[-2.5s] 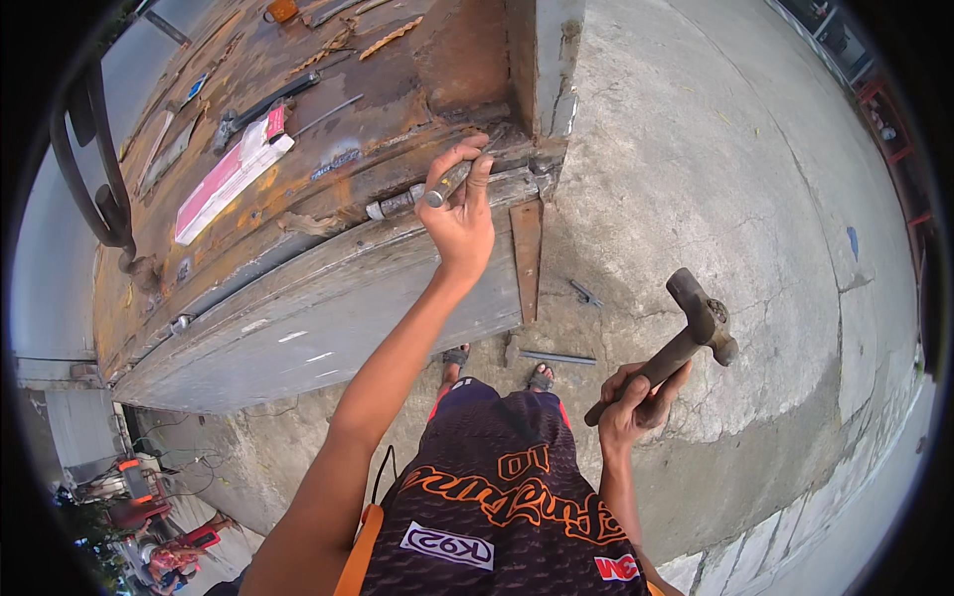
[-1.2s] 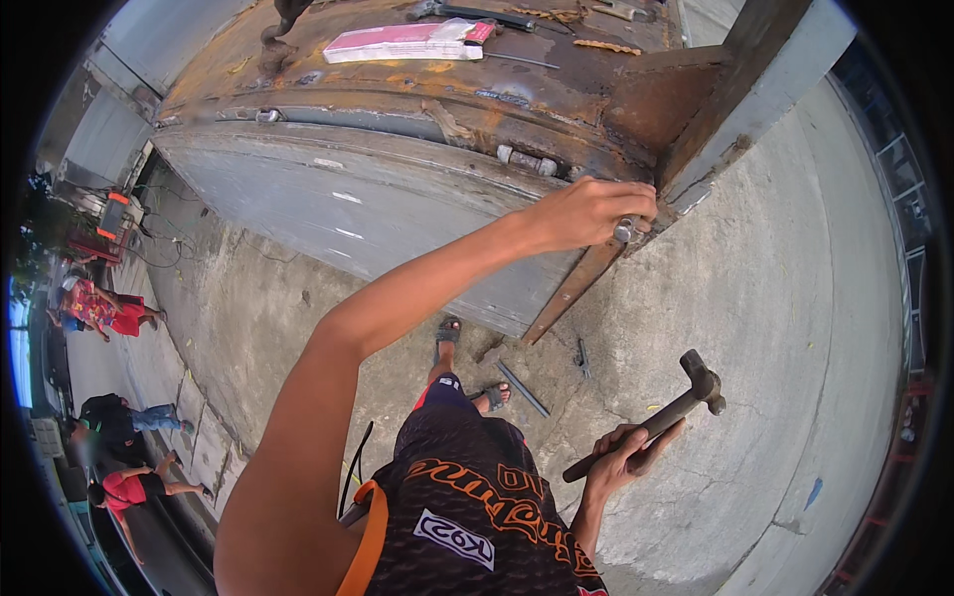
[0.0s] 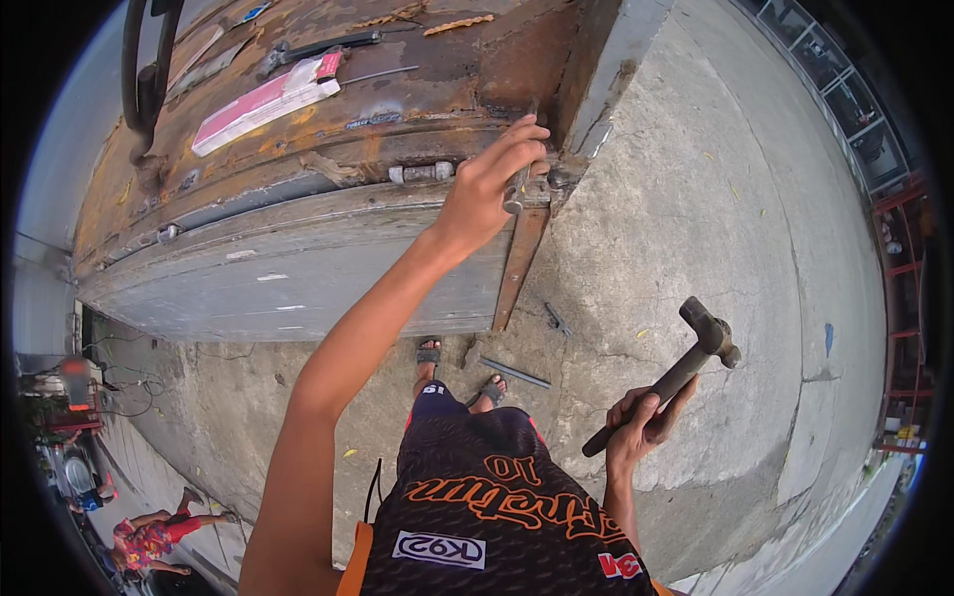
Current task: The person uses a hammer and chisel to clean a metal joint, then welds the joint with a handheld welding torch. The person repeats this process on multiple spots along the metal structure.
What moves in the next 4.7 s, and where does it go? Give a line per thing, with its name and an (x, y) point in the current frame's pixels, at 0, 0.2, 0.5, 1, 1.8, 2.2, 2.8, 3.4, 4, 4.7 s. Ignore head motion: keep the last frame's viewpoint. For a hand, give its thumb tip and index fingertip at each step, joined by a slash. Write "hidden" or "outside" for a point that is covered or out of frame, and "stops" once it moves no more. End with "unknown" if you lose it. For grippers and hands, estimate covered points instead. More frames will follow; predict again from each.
ball-peen hammer: (677, 375) (659, 398) (615, 404) (562, 414) (535, 385) (534, 383) (540, 382) (536, 374) (533, 372) (519, 366)
steel chisel: (520, 179) (555, 202) (536, 184) (449, 261) (422, 319) (423, 203) (433, 277) (451, 154) (461, 120) (468, 113)
left hand: (535, 181)/(548, 163) (536, 200)/(561, 197) (531, 184)/(553, 186) (476, 264)/(479, 254) (431, 319)/(436, 305) (431, 207)/(431, 190) (425, 267)/(432, 251) (471, 147)/(466, 133) (486, 105)/(488, 108) (502, 101)/(503, 101)
right hand: (654, 393)/(695, 377) (634, 410)/(679, 403) (580, 412)/(634, 416) (530, 415)/(580, 430) (517, 385)/(545, 391) (513, 389)/(524, 387) (522, 386)/(524, 388) (516, 377)/(533, 375) (508, 374)/(535, 371) (493, 369)/(526, 364)

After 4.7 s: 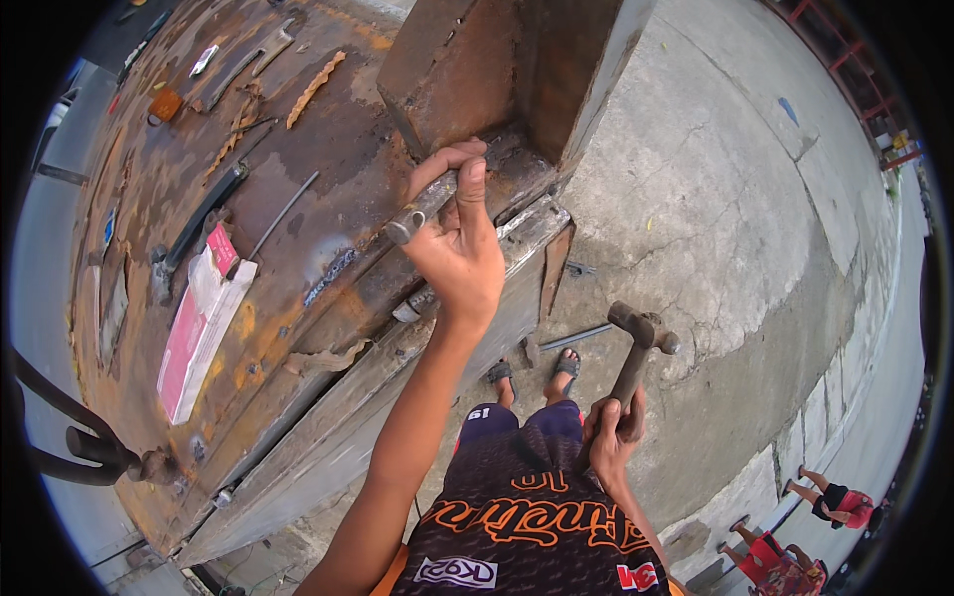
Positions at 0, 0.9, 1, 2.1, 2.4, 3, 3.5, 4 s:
ball-peen hammer: (628, 377) (651, 371) (652, 370) (642, 349) (625, 353) (606, 380) (642, 367) (631, 377)
steel chisel: (432, 198) (518, 250) (519, 233) (312, 200) (308, 214) (357, 153) (307, 199) (307, 199)
left hand: (469, 161)/(463, 156) (544, 261)/(569, 243) (538, 238)/(564, 220) (334, 204)/(311, 185) (335, 211)/(321, 187) (367, 78)/(389, 103) (198, 222)/(202, 215) (110, 225)/(99, 209)
right hand: (613, 399)/(629, 367) (636, 393)/(647, 364) (643, 390)/(654, 360) (633, 377)/(646, 340) (613, 386)/(630, 347) (591, 410)/(611, 378) (630, 390)/(651, 361) (621, 394)/(639, 367)

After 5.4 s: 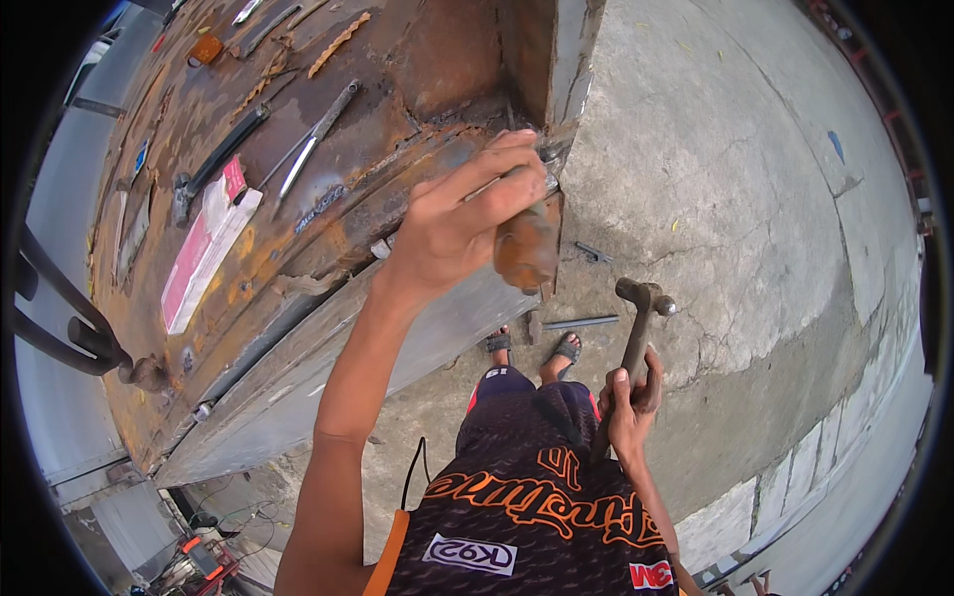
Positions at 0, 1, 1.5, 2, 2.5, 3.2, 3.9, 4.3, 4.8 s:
ball-peen hammer: (634, 350) (648, 367) (641, 355) (638, 376) (629, 370) (609, 372) (615, 373) (606, 377) (596, 377)
screwdriver with amber handle: (520, 201) (562, 207) (568, 233) (544, 241) (563, 252) (516, 233) (544, 292) (572, 208) (547, 205)
left hand: (531, 209)/(541, 180) (570, 225)/(578, 212) (584, 251)/(592, 251) (553, 257)/(565, 255) (569, 274)/(585, 277) (551, 234)/(520, 214) (572, 310)/(550, 301) (582, 223)/(584, 213) (574, 222)/(577, 208)
right hand: (620, 369)/(641, 346) (633, 381)/(653, 364) (628, 373)/(646, 352) (623, 392)/(646, 373) (612, 385)/(637, 364) (594, 386)/(619, 365) (599, 389)/(625, 369) (591, 392)/(616, 370) (581, 390)/(607, 367)

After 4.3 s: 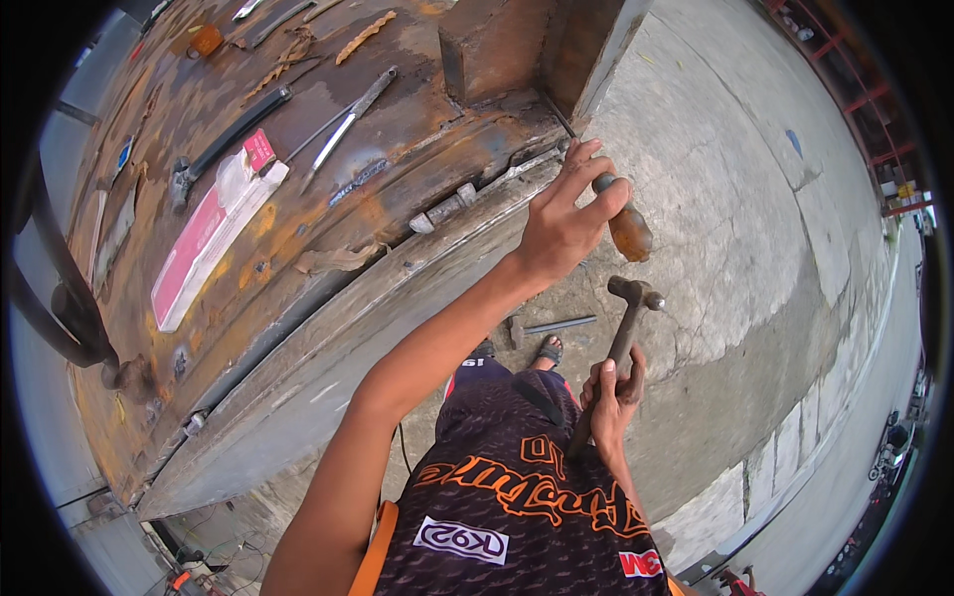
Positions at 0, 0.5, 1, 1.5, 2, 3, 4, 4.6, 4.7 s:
ball-peen hammer: (619, 347) (613, 345) (613, 346) (612, 305) (365, 105) hidden hidden hidden hidden
screwdriver with amber handle: (602, 182) (585, 178) (599, 189) (395, 182) hidden hidden hidden hidden hidden
black welding electrode holder with cable: hidden hidden hidden hidden hidden (552, 269) (623, 344) hidden hidden
left hand: (605, 197)/(619, 181) (603, 194)/(616, 176) (607, 211)/(629, 201) (434, 182)/(403, 146) (225, 143)/(221, 127) (560, 425)/(552, 428) (578, 440)/(570, 434) outside/(625, 585) outside
right hand: (609, 361)/(626, 342) (600, 360)/(619, 338) (599, 361)/(619, 341) (592, 336)/(615, 301) (325, 108)/(292, 97) (549, 267)/(557, 259) (623, 377)/(631, 350) (661, 330)/(677, 277) (654, 327)/(670, 273)

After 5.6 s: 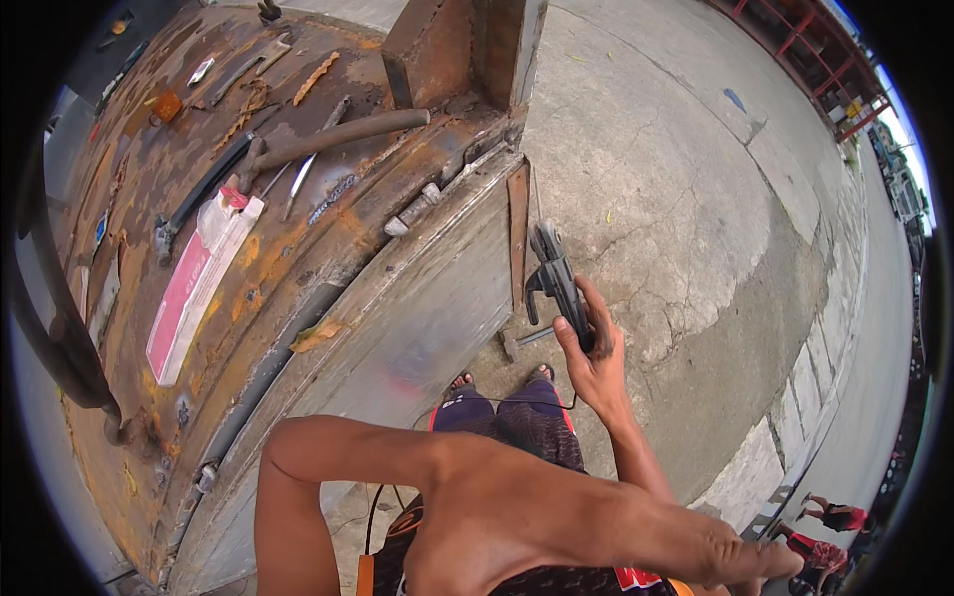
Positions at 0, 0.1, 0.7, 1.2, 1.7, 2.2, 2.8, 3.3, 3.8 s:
black welding electrode holder with cable: (562, 286) (579, 273) (529, 199) (519, 192) (520, 189) (515, 187) (507, 187) stops
left hand: outside/(656, 570) (578, 441)/(627, 441) (538, 236)/(573, 255) (517, 213)/(560, 240) (517, 205)/(564, 237) (511, 204)/(559, 232) (501, 202)/(560, 231) stops
right hand: (559, 316)/(578, 276) (575, 306)/(593, 267) (547, 245)/(551, 184) (534, 234)/(541, 177) (534, 230)/(541, 171) (535, 232)/(535, 176) (531, 232)/(524, 176) (518, 221)/(525, 164) (523, 217)/(527, 162)

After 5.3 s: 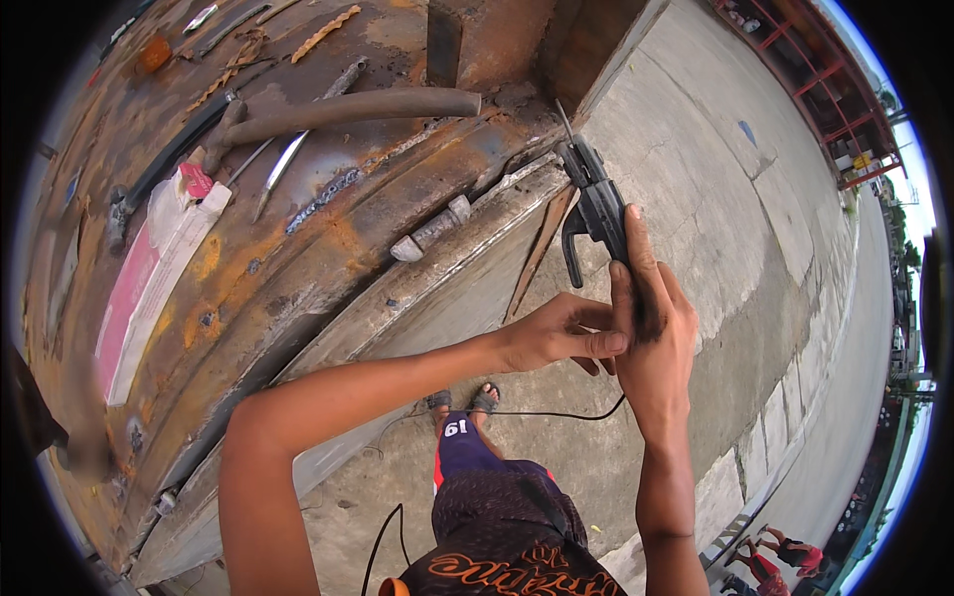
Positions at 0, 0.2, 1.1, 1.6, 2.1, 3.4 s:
black welding electrode holder with cable: (604, 216) (609, 214) (465, 248) (455, 251) (492, 233) (484, 158)
left hand: (622, 343)/(632, 344) (627, 362)/(636, 360) (523, 422)/(548, 382) (519, 419)/(547, 382) (520, 416)/(535, 379) (417, 469)/(407, 460)
right hand: (615, 274)/(636, 209) (620, 268)/(637, 206) (537, 303)/(509, 213) (517, 313)/(485, 226) (548, 281)/(523, 204) (508, 201)/(509, 148)

